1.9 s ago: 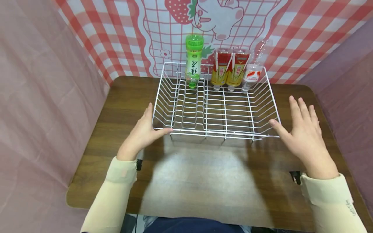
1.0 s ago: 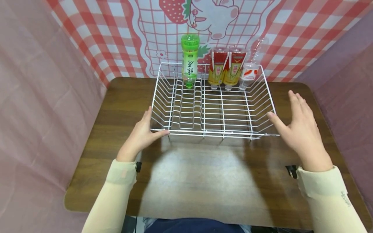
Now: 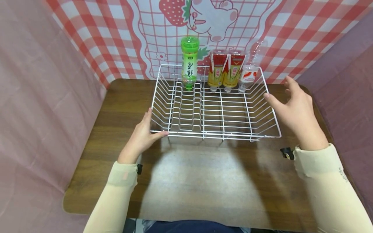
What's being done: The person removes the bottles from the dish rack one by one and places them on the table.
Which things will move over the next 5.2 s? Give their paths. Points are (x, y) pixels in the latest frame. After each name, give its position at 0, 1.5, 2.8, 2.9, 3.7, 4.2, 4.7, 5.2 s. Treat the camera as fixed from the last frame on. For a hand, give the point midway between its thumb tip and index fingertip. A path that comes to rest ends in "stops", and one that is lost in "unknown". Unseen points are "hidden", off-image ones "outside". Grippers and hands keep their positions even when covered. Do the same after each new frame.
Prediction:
right hand: (279, 85) (272, 76) (268, 73) (267, 72) (264, 72) (263, 72) (260, 73) (260, 73)

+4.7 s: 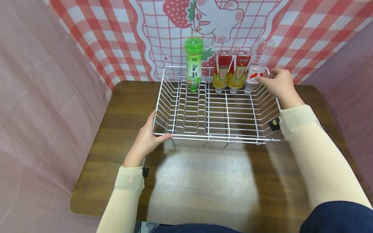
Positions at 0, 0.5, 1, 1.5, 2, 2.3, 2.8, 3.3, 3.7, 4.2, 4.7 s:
clear plastic water bottle with red and white label: (258, 68) (258, 68) (259, 68) (259, 67) (259, 67) (259, 67) (259, 66) (258, 66) (260, 65) (262, 64) (265, 63)
right hand: (267, 74) (266, 74) (264, 75) (262, 74) (260, 73) (256, 74) (255, 75) (255, 74) (260, 73) stops

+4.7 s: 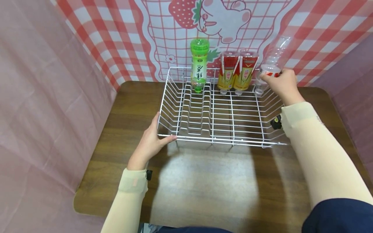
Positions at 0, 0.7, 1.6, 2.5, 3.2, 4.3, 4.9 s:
clear plastic water bottle with red and white label: (272, 65) (276, 64) (281, 61) (281, 58) (275, 61) (268, 70) (264, 74)
right hand: (269, 74) (272, 75) (277, 76) (277, 70) (275, 74) (273, 79) (271, 84)

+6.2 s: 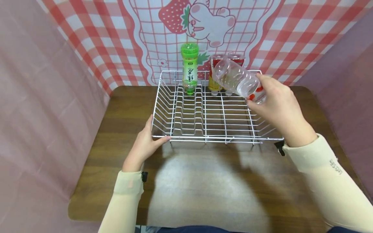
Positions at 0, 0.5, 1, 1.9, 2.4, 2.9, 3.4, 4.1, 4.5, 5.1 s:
clear plastic water bottle with red and white label: (243, 83) (240, 90) (238, 95) (234, 100) (232, 104) (232, 105) (229, 107) (228, 111) (227, 113) (225, 115)
right hand: (255, 89) (252, 94) (249, 98) (245, 104) (244, 105) (244, 107) (241, 109) (239, 112) (238, 114) (236, 115)

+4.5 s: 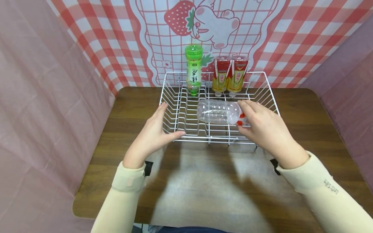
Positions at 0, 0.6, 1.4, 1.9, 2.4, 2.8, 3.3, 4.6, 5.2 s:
clear plastic water bottle with red and white label: (231, 113) (229, 116) (226, 119) (225, 120) (225, 122) (223, 122) (223, 122) (220, 122) (217, 122)
left hand: (179, 117) (187, 116) (195, 116) (204, 117) (211, 120) (213, 125) (214, 128) (213, 130) (211, 129)
right hand: (242, 114) (240, 116) (237, 117) (235, 119) (234, 120) (231, 122) (231, 122) (227, 122) (227, 123)

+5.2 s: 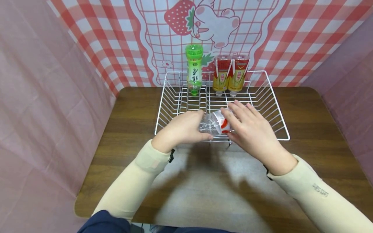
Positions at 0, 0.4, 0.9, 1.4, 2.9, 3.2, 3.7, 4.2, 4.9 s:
clear plastic water bottle with red and white label: (218, 122) (217, 120) (214, 117) (209, 113) (195, 99) (194, 97) (189, 92) (187, 89) (178, 86)
left hand: (212, 129) (209, 128) (205, 125) (201, 123) (190, 113) (188, 112) (184, 108) (182, 106) (177, 100)
right hand: (228, 123) (233, 118) (241, 116) (248, 115) (267, 121) (270, 122) (271, 125) (276, 128) (279, 129)

